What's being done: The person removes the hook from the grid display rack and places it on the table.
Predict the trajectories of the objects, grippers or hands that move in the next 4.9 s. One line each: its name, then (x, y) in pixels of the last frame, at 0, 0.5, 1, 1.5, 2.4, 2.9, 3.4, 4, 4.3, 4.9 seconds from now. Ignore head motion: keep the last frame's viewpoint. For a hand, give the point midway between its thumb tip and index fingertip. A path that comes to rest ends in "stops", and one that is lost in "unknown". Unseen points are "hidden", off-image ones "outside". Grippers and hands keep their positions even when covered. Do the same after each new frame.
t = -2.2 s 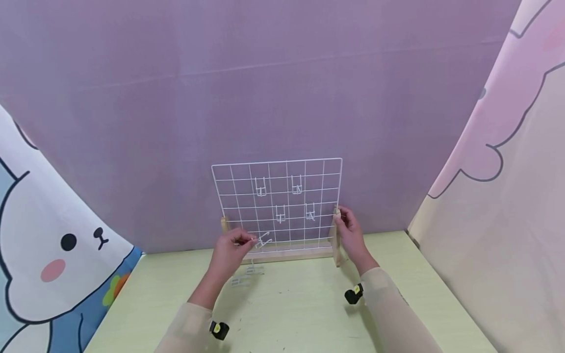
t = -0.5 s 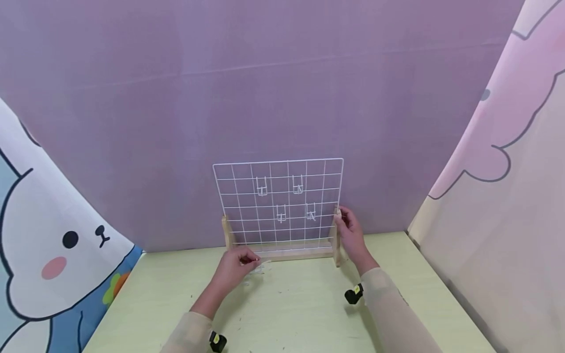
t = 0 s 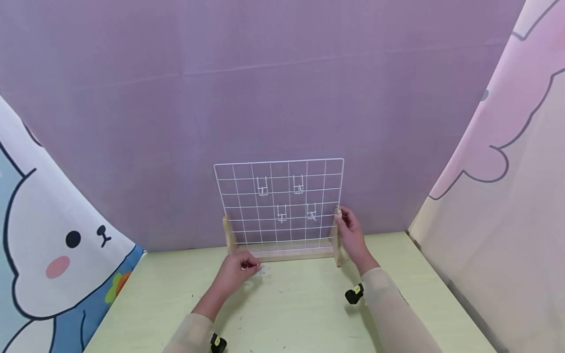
left hand: (258, 268) (259, 272) (259, 273) (260, 273) (260, 272) (260, 270) (259, 265) (257, 245) (258, 238) (257, 223)

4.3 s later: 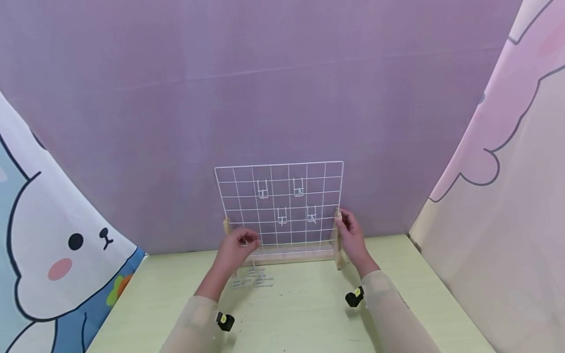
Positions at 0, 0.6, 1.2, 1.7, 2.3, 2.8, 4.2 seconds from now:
left hand: (258, 241) (258, 225) (256, 209) (259, 200) (262, 197) (263, 197) (258, 193)

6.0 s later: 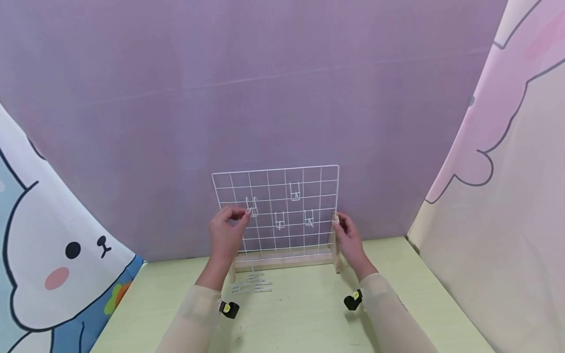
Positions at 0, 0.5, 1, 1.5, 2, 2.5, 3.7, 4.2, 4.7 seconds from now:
white wire hook: (252, 207) (251, 215) (252, 223) (257, 230) (261, 235) (264, 237) (271, 245) (274, 249) (276, 252)
left hand: (247, 213) (246, 221) (247, 228) (252, 234) (254, 239) (255, 240) (261, 246) (266, 249) (268, 252)

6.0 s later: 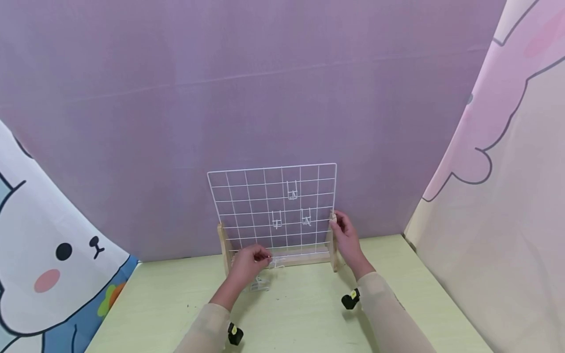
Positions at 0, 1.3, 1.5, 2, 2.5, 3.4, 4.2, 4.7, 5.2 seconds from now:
white wire hook: (276, 262) (275, 268) (274, 270) (273, 274) stops
left hand: (268, 260) (269, 264) (269, 264) (268, 265) (268, 265) (268, 267) (268, 267) (269, 258) (271, 242)

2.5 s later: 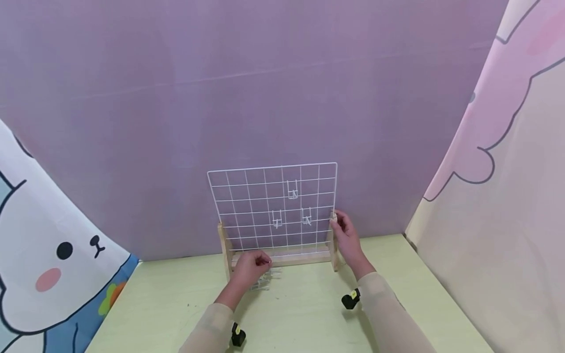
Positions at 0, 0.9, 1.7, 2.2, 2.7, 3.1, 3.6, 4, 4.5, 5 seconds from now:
left hand: (268, 265) (268, 266) (268, 267) (269, 258) (271, 242) (272, 234) (276, 229) stops

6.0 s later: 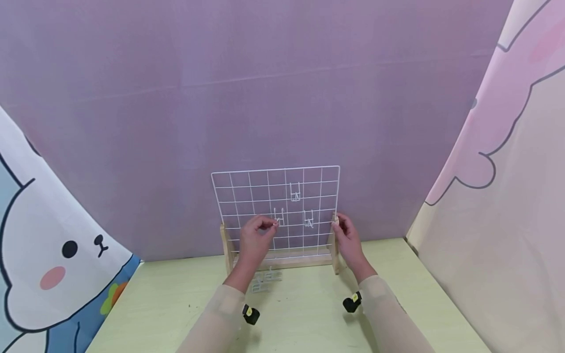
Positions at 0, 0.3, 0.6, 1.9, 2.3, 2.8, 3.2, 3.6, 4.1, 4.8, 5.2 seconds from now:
white wire hook: (279, 218) (279, 219) (278, 223) (285, 238) (285, 242) (288, 245) (289, 247) (292, 249) (294, 252) (296, 255) (296, 259)
left hand: (276, 226) (275, 227) (275, 230) (278, 244) (278, 247) (281, 249) (282, 251) (285, 253) (286, 254) stops

